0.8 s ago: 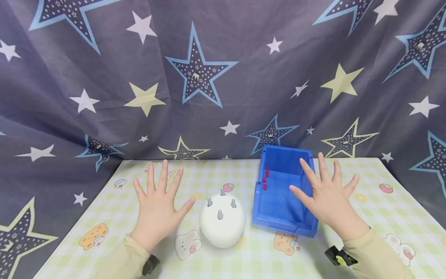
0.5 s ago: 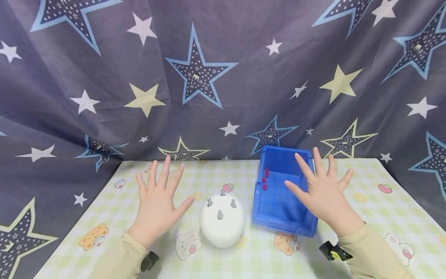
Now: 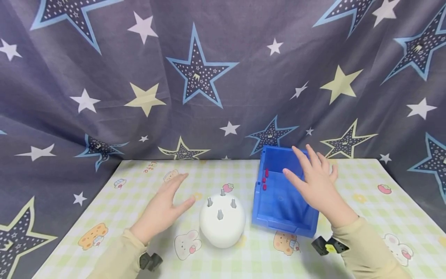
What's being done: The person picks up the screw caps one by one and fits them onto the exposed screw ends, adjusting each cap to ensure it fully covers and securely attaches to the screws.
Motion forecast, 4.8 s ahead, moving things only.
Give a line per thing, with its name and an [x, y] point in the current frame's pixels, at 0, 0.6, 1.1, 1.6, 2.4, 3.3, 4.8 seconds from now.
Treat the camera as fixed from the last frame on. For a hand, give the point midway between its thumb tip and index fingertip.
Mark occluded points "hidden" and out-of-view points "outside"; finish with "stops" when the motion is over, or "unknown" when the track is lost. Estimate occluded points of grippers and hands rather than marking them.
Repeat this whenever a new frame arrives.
left hand: [187, 185] [203, 205] stops
right hand: [282, 158] [279, 145] [267, 144] [258, 167] [260, 182] [258, 188] [260, 184]

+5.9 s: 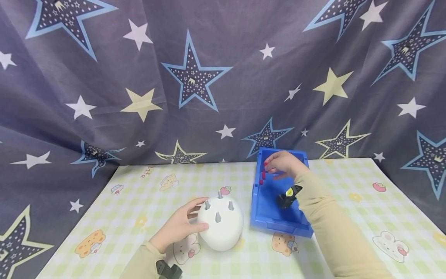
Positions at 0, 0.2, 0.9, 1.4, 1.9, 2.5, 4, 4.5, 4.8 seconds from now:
small red screw cap: [266, 164] [265, 163] [255, 169] [253, 167] [251, 175] [247, 178] [239, 183] [237, 186] [234, 191]
right hand: [259, 166] [259, 166] [249, 169] [248, 168] [246, 173] [241, 180] [234, 182] [231, 186] [229, 190]

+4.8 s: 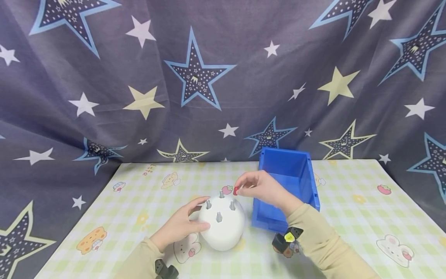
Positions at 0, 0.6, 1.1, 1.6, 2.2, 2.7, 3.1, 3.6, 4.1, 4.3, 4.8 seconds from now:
small red screw cap: [236, 191] [234, 195] [233, 197] [232, 198] [232, 200] stops
right hand: [231, 190] [229, 194] [228, 195] [227, 198] [226, 201] [227, 202] [228, 203] [227, 204] [228, 204] [226, 203] [226, 195]

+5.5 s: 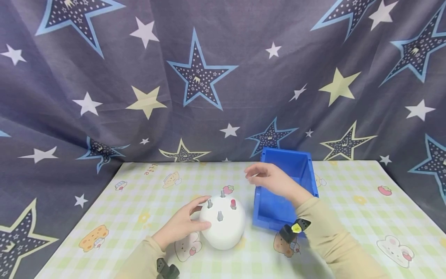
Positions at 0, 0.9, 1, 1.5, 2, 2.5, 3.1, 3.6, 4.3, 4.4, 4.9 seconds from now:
right hand: [240, 176] [261, 159] [262, 162] [259, 172] [258, 179] stops

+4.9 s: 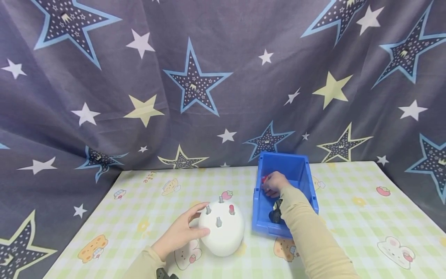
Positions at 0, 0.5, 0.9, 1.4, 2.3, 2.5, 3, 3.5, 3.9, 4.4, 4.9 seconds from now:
small red screw cap: [265, 181] [266, 179] [266, 178] [267, 175] [264, 171] [262, 173] [258, 176] [257, 183] stops
right hand: [257, 187] [260, 186] [261, 181] [261, 174] [257, 170] [254, 172] [251, 178] [251, 184] stops

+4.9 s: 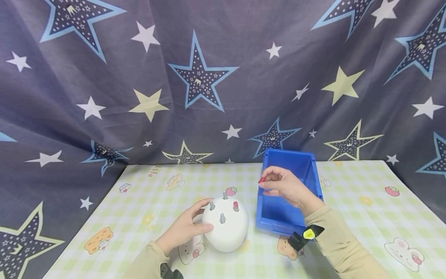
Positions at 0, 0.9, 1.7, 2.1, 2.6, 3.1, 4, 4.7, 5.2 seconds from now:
small red screw cap: [261, 181] [258, 176] [237, 178] [231, 180] [226, 185] [225, 189] [225, 191] stops
right hand: [256, 181] [251, 177] [231, 181] [226, 182] [221, 186] [220, 189] [219, 191] [219, 192] [219, 195]

